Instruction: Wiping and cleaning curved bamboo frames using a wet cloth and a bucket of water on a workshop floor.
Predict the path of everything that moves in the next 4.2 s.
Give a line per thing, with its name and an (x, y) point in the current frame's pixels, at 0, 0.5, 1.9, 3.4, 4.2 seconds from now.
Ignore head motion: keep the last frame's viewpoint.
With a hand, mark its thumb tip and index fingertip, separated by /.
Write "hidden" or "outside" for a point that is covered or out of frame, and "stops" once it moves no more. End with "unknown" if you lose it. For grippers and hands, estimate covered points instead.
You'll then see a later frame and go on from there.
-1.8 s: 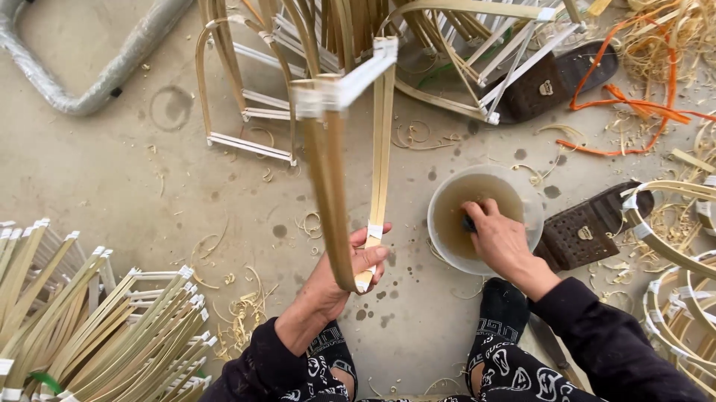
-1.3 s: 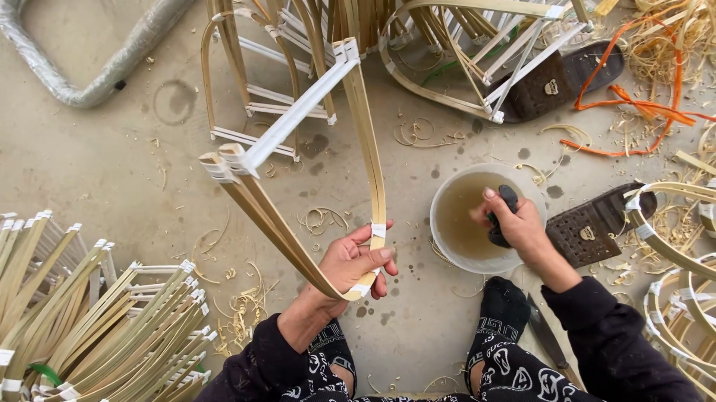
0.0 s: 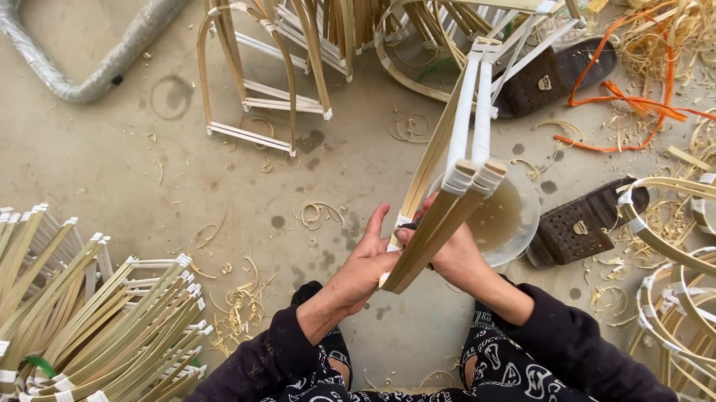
dark wiping cloth: (412, 229) (432, 228) (512, 149) hidden (576, 168)
bunch of curved bamboo frames: (442, 184) (459, 223) (442, 210) hidden hidden
left hand: (404, 251)/(381, 207) (384, 249)/(365, 201) (397, 280)/(409, 255) (404, 55)/outside (365, 36)/(376, 38)
right hand: (402, 232)/(417, 209) (419, 236)/(412, 215) (470, 148)/(470, 137) outside (577, 153)/(576, 140)

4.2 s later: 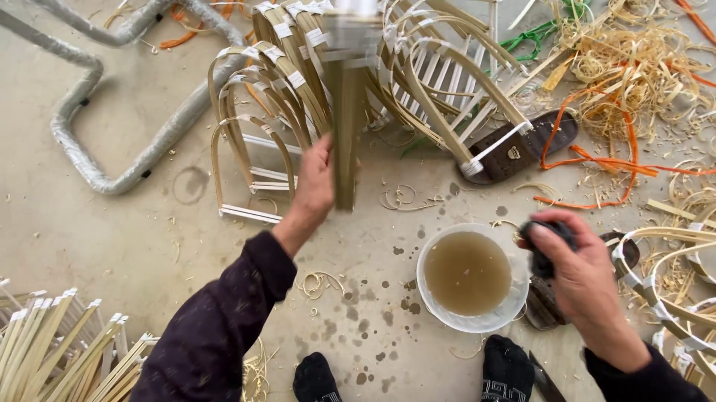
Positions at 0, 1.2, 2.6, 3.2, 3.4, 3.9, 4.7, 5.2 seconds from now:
dark wiping cloth: (546, 243) (433, 231) (468, 239) (451, 261) (468, 262) (476, 268) (436, 238) (436, 236)
bunch of curved bamboo frames: (349, 106) (477, 215) (414, 276) (392, 197) (398, 190) (417, 195) (531, 322) (484, 313)
left hand: (346, 142)/(357, 141) (400, 260)/(415, 241) (397, 302)/(410, 294) (333, 238)/(353, 217) (332, 272)/(345, 256) (341, 295)/(353, 278) (424, 283)/(415, 247) (411, 289)/(422, 283)
right hand: (544, 230)/(542, 217) (415, 226)/(425, 212) (458, 219)/(453, 220) (454, 267)/(450, 256) (459, 255)/(457, 255) (463, 262)/(468, 257) (414, 240)/(431, 215) (412, 249)/(430, 224)

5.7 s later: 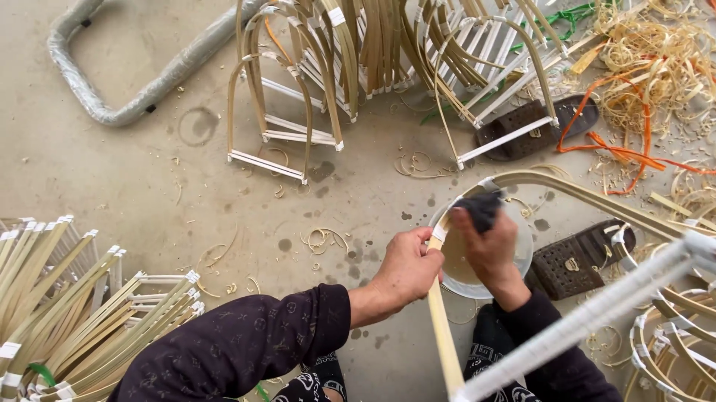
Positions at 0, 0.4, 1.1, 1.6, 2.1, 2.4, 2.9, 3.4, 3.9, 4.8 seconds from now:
dark wiping cloth: (480, 208) (462, 219) (467, 221) (497, 214) (458, 233) (456, 244) (469, 233) (471, 219) (477, 201) (442, 245)
bunch of curved bamboo frames: (548, 279) (562, 278) (545, 257) (559, 261) (552, 239) (554, 236) (547, 247) (497, 223) (478, 225) (519, 248)
left hand: (436, 253)/(448, 240) (440, 253)/(440, 248) (433, 265)/(444, 250) (431, 272)/(442, 266) (429, 261)/(432, 267) (429, 259)/(438, 253) (428, 271)/(434, 280) (413, 282)/(422, 282) (412, 290)/(421, 297) (413, 277)/(427, 275)
right hand: (451, 213)/(464, 203) (443, 228)/(456, 202) (443, 225)/(448, 217) (464, 216)/(462, 210) (436, 241)/(439, 228) (441, 243)/(437, 230) (446, 241)/(439, 233) (449, 229)/(442, 223) (469, 204)/(464, 200) (430, 251)/(430, 238)

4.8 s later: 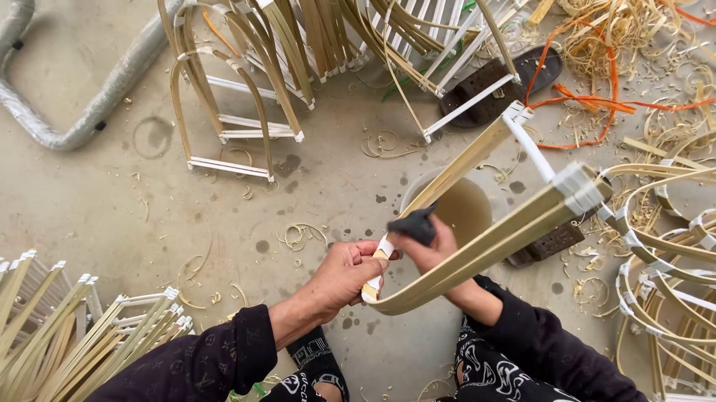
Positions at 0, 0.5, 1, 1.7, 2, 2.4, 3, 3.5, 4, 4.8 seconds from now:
dark wiping cloth: (413, 226) (558, 193) (520, 194) (465, 197) (409, 199) (428, 190) (457, 157) (451, 162) (486, 153) (419, 203)
bunch of curved bamboo frames: (487, 218) (523, 189) hidden hidden hidden hidden hidden hidden hidden hidden
bunch of curved bamboo frames: (223, 117) (223, 117) (223, 117) (338, 161) (436, 196) (461, 189) (465, 185) (465, 187) (468, 216) (441, 170)
left hand: (384, 264)/(399, 260) (379, 243)/(388, 249) (246, 111)/(256, 72) (269, 160)/(283, 160) (387, 236)/(399, 236) (390, 251)/(401, 247) (387, 261)/(401, 252) (388, 261)/(402, 253) (396, 281)/(410, 276) (382, 226)/(385, 239)
right hand: (401, 234)/(401, 221) (544, 176)/(543, 176) unknown

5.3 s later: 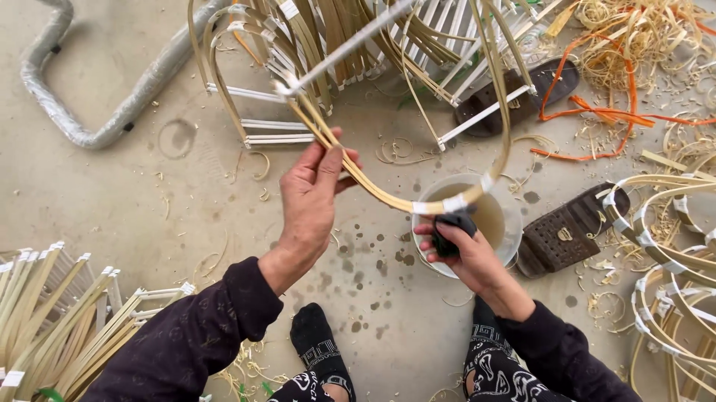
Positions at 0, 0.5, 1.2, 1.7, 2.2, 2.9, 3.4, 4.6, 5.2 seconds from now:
dark wiping cloth: (453, 231) (458, 194) (466, 189) (448, 198) (453, 207) (421, 226) (454, 205) (438, 211) (420, 236)
bunch of curved bamboo frames: (403, 100) (560, 205) (587, 159) (548, 172) (514, 153) (479, 190) (515, 203) (479, 201) (494, 212)
left hand: (341, 157)/(350, 139) (418, 263)/(419, 237) (449, 262)/(461, 213) (443, 256)/(454, 202) (329, 379)/(307, 341) (416, 249)/(421, 237) (415, 260)/(427, 243) (396, 277)/(413, 270) (395, 275)/(414, 265)
right hand: (441, 228)/(424, 215) (438, 199)/(442, 185) (445, 195)/(446, 186) (427, 222)/(435, 203) (439, 206)/(429, 211) (414, 236)/(414, 227) (428, 216)/(433, 205) (441, 210)/(446, 196) (406, 247)/(406, 237)

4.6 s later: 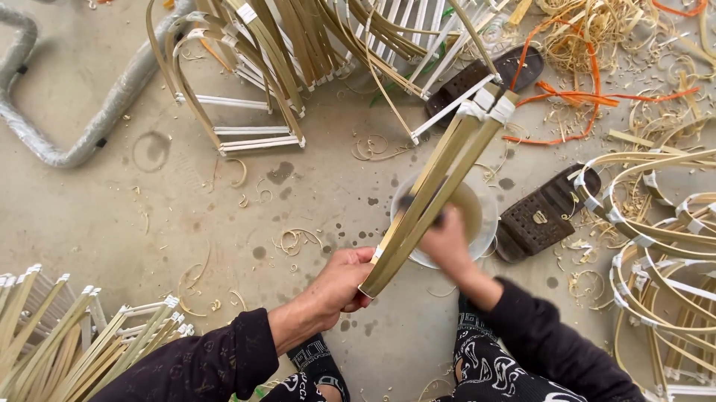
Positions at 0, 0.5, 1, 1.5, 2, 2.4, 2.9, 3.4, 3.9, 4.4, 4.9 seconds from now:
dark wiping cloth: (416, 207) (400, 232) (625, 228) (635, 288) (565, 246) (556, 251) (480, 223) (437, 201) (414, 217) (425, 236) (413, 252)
bunch of curved bamboo frames: (436, 195) (454, 205) (584, 213) (600, 240) (623, 276) (646, 313) stops
bunch of curved bamboo frames: (241, 95) (241, 95) (241, 95) (241, 95) (204, 160) (206, 160) (334, 82) (492, 190) (460, 187) (406, 55) outside
left hand: (378, 276)/(395, 268) (376, 274)/(395, 262) (347, 203)/(342, 188) (276, 121)/(292, 83) (217, 140)/(242, 113) (246, 147)/(252, 140) (277, 174)/(275, 159) (386, 247)/(390, 204) (409, 239)/(417, 248) (328, 136)/(330, 131) (359, 123)/(337, 78)
right hand: (419, 205)/(423, 190) (387, 245)/(386, 235) (612, 208)/(606, 217) (640, 276)/(619, 271) (567, 235)/(548, 229) (554, 240)/(537, 226) (465, 225)/(455, 198) (417, 209)/(415, 204) (405, 230)/(405, 228) (412, 246)/(405, 225) (400, 262)/(392, 242)

